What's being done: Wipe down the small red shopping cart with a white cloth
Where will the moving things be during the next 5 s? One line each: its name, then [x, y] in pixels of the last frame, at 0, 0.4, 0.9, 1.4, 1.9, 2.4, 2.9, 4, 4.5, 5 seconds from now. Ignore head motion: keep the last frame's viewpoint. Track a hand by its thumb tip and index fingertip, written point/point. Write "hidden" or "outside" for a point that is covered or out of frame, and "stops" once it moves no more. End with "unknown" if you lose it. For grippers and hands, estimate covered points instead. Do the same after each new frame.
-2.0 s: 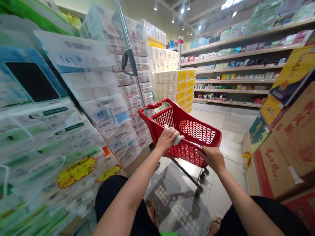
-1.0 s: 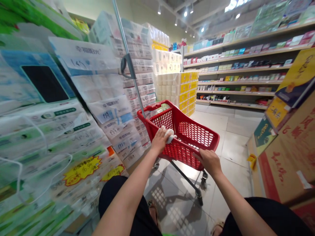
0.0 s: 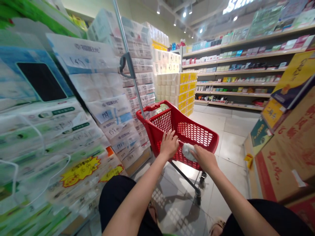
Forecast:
small red shopping cart: [178, 136] [178, 135] [179, 135] [182, 136] [188, 138] [185, 140] [186, 140] [187, 140] [193, 141] [195, 140]
white cloth: [189, 151] [188, 151] [186, 150] [187, 156] [199, 168] [173, 164] [186, 167] [196, 158] [197, 166] [192, 162]
left hand: [179, 142]/[181, 137] [175, 143]/[177, 136] [173, 144]/[177, 137] [171, 141]/[176, 134] [177, 136]/[178, 136] [176, 143]/[177, 141] [185, 145]/[185, 143] [169, 158]/[166, 155] [180, 160]/[178, 151] [183, 159]/[182, 149]
right hand: [191, 151]/[194, 150] [177, 141]/[178, 140] [192, 151]/[195, 152] [194, 159]/[194, 158] [204, 166]/[203, 163] [179, 162]/[180, 161] [190, 163]/[191, 163] [205, 157]/[196, 150] [197, 163]/[197, 162] [195, 160]/[195, 160]

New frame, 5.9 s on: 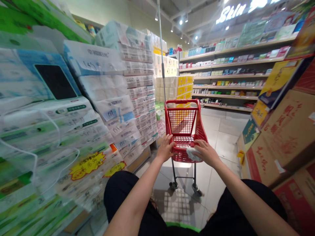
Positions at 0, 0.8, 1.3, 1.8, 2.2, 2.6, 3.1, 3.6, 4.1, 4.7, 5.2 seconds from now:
white cloth: [193, 154] [178, 154] [196, 158] [190, 157] [197, 152] [191, 156] [192, 154] [190, 154] [196, 150] [186, 152] [191, 157]
left hand: [177, 154]/[177, 146] [175, 155]/[175, 143] [175, 155]/[174, 142] [180, 157]/[178, 151] [176, 156]/[176, 151] [176, 156]/[175, 151] [174, 156]/[173, 151] [174, 156]/[173, 151] [176, 156]/[176, 151] [176, 156]/[177, 148] [191, 151]/[190, 148]
right hand: [193, 152]/[193, 149] [177, 153]/[178, 151] [199, 155]/[196, 153] [189, 153]/[191, 153] [198, 155]/[193, 150] [188, 155]/[190, 152] [192, 154]/[188, 150] [189, 149]/[186, 143] [197, 147]/[193, 147] [181, 155]/[179, 149] [198, 147]/[192, 143]

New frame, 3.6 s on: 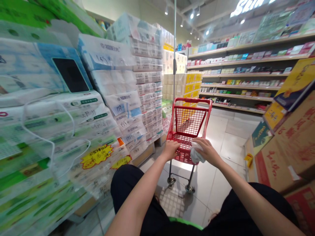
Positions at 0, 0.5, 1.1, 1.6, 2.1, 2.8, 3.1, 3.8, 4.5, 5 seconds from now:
small red shopping cart: [188, 134] [189, 133] [189, 133] [190, 133] [192, 133] [190, 134] [192, 133] [193, 133] [202, 136] [211, 138]
white cloth: [197, 153] [204, 150] [192, 150] [198, 156] [184, 153] [167, 145] [166, 141] [165, 138] [170, 144] [167, 141]
left hand: [180, 154]/[179, 149] [182, 154]/[182, 149] [182, 154]/[183, 146] [198, 150]/[197, 147] [186, 152]/[185, 149] [170, 146]/[170, 146] [166, 143]/[168, 142] [163, 144]/[166, 140] [174, 147]/[176, 147] [179, 140]/[178, 143]
right hand: [197, 148]/[193, 142] [204, 146]/[200, 146] [188, 153]/[185, 147] [205, 146]/[200, 142] [208, 147]/[202, 145] [194, 152]/[189, 150] [194, 150]/[190, 142] [193, 149]/[193, 143] [196, 147]/[201, 142] [189, 144]/[196, 141]

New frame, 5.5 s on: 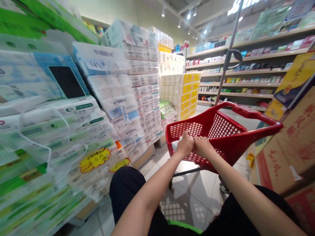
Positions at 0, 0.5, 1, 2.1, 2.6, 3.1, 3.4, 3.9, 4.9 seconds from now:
white cloth: [176, 146] [178, 148] [191, 147] [183, 148] [197, 147] [196, 145] [207, 118] [196, 140] [178, 144]
left hand: [190, 139]/[191, 133] [170, 141]/[174, 142] [170, 141]/[172, 142] [174, 149]/[174, 142] [176, 148]/[174, 142] [175, 148]/[174, 142] [175, 147]/[174, 142] [175, 148]/[174, 142] [176, 150]/[177, 141]
right hand: [194, 147]/[194, 142] [178, 143]/[182, 141] [190, 144]/[194, 144] [182, 146]/[184, 144] [199, 140]/[195, 138] [199, 141]/[198, 139] [209, 123]/[210, 120] [198, 142]/[197, 138] [181, 146]/[180, 143]

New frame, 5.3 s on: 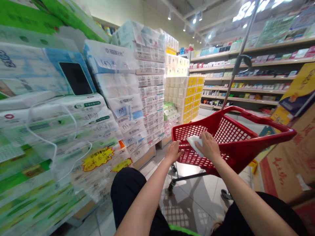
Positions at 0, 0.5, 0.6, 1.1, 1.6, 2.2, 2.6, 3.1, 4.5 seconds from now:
small red shopping cart: [221, 143] [222, 143] [222, 144] [224, 145] [219, 144] [220, 145] [215, 145] [214, 143] [213, 141]
white cloth: [195, 144] [197, 149] [207, 149] [187, 150] [206, 149] [181, 150] [214, 148] [185, 148] [201, 148]
left hand: [183, 151]/[182, 143] [182, 151]/[182, 144] [183, 151]/[182, 144] [182, 152]/[181, 142] [180, 151]/[177, 141] [180, 153]/[178, 143] [178, 152]/[175, 143] [181, 153]/[179, 144] [179, 153]/[177, 145]
right hand: [197, 140]/[198, 137] [199, 148]/[195, 143] [208, 148]/[205, 143] [188, 149]/[186, 145] [207, 148]/[205, 144] [183, 152]/[180, 145] [218, 150]/[211, 142] [186, 153]/[182, 145] [205, 148]/[200, 143]

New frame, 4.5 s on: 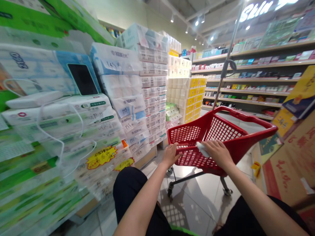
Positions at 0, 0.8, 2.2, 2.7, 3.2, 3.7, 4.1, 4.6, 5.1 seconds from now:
small red shopping cart: [215, 142] [216, 143] [200, 144] [195, 143] [199, 143] [206, 143] [207, 141] [205, 140] [203, 139]
white cloth: [203, 149] [181, 153] [218, 140] [208, 141] [197, 142] [200, 143] [184, 146] [205, 143] [202, 149]
left hand: [181, 154]/[179, 145] [180, 155]/[179, 146] [182, 152]/[184, 141] [178, 150]/[181, 141] [184, 154]/[186, 141] [174, 151]/[173, 143] [177, 151]/[177, 139] [189, 158]/[191, 147] [183, 156]/[182, 149]
right hand: [206, 149]/[202, 144] [182, 152]/[179, 148] [224, 144]/[215, 135] [211, 145]/[206, 135] [196, 148]/[194, 138] [197, 149]/[196, 139] [183, 155]/[181, 143] [199, 150]/[197, 142] [200, 153]/[195, 148]

